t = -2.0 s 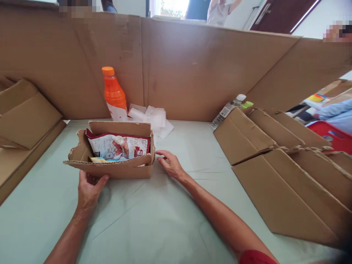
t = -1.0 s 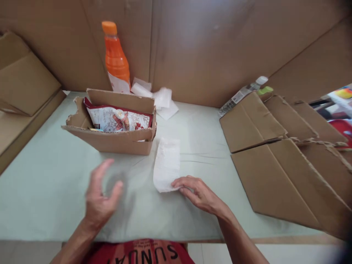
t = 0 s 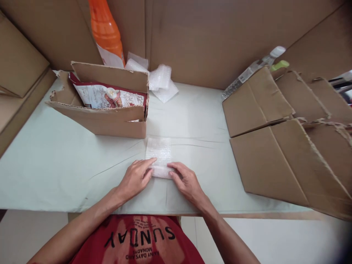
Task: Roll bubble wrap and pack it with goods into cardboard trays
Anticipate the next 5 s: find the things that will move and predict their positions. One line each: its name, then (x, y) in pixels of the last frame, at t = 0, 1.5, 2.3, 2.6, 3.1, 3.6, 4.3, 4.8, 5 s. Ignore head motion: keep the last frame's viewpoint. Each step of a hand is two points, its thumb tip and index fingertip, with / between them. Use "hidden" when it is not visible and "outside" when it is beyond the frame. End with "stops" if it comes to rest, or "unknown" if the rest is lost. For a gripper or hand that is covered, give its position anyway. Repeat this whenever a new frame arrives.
cardboard tray with white and maroon snack bags: (105, 104) (105, 104) (110, 106) (111, 106) (140, 117) (139, 123) outside hidden outside
bubble wrap sheet: (159, 159) (157, 171) (120, 125) (106, 108) (137, 122) (142, 130) hidden hidden hidden
left hand: (150, 169)/(157, 160) (130, 160)/(122, 137) (83, 122)/(64, 95) (75, 131)/(46, 109) (111, 145)/(104, 128) (125, 159)/(98, 124) outside outside (44, 154)/(21, 141)
right hand: (172, 172)/(166, 167) (164, 164)/(163, 165) (109, 104)/(110, 109) (162, 83)/(162, 84) (159, 132)/(163, 128) (159, 139)/(164, 132) (83, 137)/(72, 129) (91, 138)/(82, 135) (85, 145)/(79, 141)

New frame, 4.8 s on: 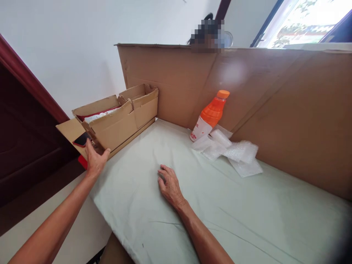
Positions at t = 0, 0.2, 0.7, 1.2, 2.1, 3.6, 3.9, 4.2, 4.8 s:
cardboard tray with white and maroon snack bags: (107, 126) (142, 141) stops
cardboard tray with red snack packets: outside outside outside hidden (198, 231) hidden (200, 180) (203, 181) (212, 185)
bubble wrap sheet: hidden hidden hidden hidden hidden (285, 182) (287, 246) (289, 254) (277, 263)
left hand: (113, 149)/(93, 136) (132, 176)/(128, 160) (191, 239)/(195, 222) outside (170, 254)/(162, 231) unknown
right hand: (161, 179)/(157, 172) (154, 182)/(152, 175) outside unknown

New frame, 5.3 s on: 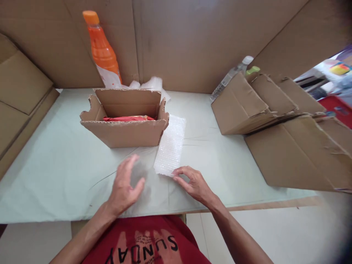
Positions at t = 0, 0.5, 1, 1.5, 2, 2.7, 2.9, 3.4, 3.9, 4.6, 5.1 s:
cardboard tray with red snack packets: (127, 121) (127, 121) (127, 121) (127, 121) (127, 121) (127, 121) (127, 121) (127, 121) (133, 123) (139, 122) (157, 125)
bubble wrap sheet: (170, 146) (172, 153) (175, 156) (174, 159) (171, 165) (165, 174) (164, 182) (190, 117) (125, 104) (126, 110) (146, 120)
left hand: (140, 176)/(136, 155) (159, 173)/(160, 156) (160, 179)/(167, 165) (160, 179)/(166, 166) (156, 179)/(162, 167) (155, 178)/(149, 158) (159, 183)/(157, 160) (101, 132)/(92, 106) (102, 141)/(97, 118) (96, 148)/(84, 130) (135, 169)/(125, 145)
right hand: (176, 176)/(175, 178) (184, 186)/(181, 180) (180, 181)/(176, 175) (178, 180)/(174, 175) (179, 186)/(173, 180) (173, 180)/(169, 174) (171, 186)/(173, 167) (194, 124)/(193, 121) (135, 103)/(142, 109) (172, 130)/(174, 123) (171, 133)/(175, 128)

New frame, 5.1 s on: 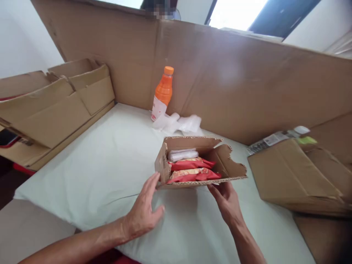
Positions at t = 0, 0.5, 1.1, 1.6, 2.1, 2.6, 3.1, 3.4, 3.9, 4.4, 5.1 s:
cardboard tray with red snack packets: (195, 166) (115, 121) (107, 96) (113, 101) stops
bubble wrap sheet: (183, 155) (107, 117) (103, 92) hidden hidden hidden hidden hidden hidden hidden hidden
cardboard tray with white product box: (289, 175) (289, 175) (289, 175) (289, 175) (289, 177) (275, 188) (193, 202) (177, 177) (158, 149) (160, 150) (164, 147)
bubble wrap sheet: hidden hidden hidden hidden hidden hidden hidden hidden (195, 123) (191, 122) (204, 191)
left hand: (158, 203)/(157, 173) (116, 157)/(104, 141) (111, 126)/(112, 121) (118, 136)/(119, 126) (164, 201)/(168, 184) (176, 221)/(180, 209) (161, 211)/(158, 188) (155, 188)/(149, 176) (143, 162)/(138, 153) (142, 162)/(138, 154) (144, 181)/(135, 159)
right hand: (206, 179)/(208, 173) (125, 142)/(133, 125) (114, 127)/(118, 120) (119, 175)/(120, 166) (311, 180)/(334, 174) (283, 198)/(272, 197) (261, 248)/(245, 231) (213, 206)/(199, 199) (194, 148)/(189, 147) (186, 124)/(185, 125) (213, 215)/(215, 200)

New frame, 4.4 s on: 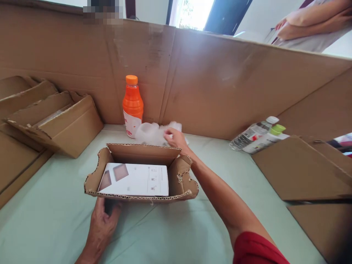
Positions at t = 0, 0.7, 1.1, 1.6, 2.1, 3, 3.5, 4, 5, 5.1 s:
cardboard tray with white product box: (140, 176) (138, 190) (138, 190) (138, 190) (138, 190) (138, 190) (138, 190) (142, 177) (144, 171) (144, 170)
bubble wrap sheet: (169, 133) (201, 219) (203, 255) (192, 242) (190, 255) outside (229, 225) (176, 170) (171, 185) (171, 185)
left hand: (119, 200)/(113, 188) (120, 244)/(97, 220) outside (179, 257)/(180, 224) outside/(180, 238) outside/(171, 230) (117, 241)/(114, 220) (111, 212)/(99, 190) (105, 209)/(97, 190) (108, 208)/(99, 188)
right hand: (166, 135)/(164, 136) (220, 255)/(216, 221) outside outside outside/(203, 261) outside (240, 235)/(233, 212) (184, 164)/(180, 166) (202, 194)/(197, 185) (191, 208)/(189, 192)

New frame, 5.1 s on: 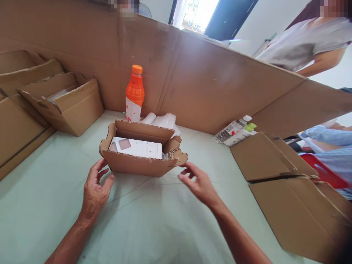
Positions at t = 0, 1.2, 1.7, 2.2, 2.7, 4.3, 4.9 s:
cardboard tray with white product box: (142, 150) outside (51, 151) stops
cardboard tray with white product box: (263, 157) (263, 157) (263, 157) (263, 157) (263, 157) (265, 159) (175, 179)
left hand: (113, 172)/(105, 158) (41, 187)/outside (58, 190)/(26, 187) (111, 192)/(106, 178) (122, 132)/(121, 120) unknown
right hand: (179, 172)/(178, 163) (75, 154)/(79, 137) (68, 169)/(66, 158) outside/(95, 256) (164, 186)/(159, 181) (272, 152)/(279, 161) (246, 212)/(243, 201)

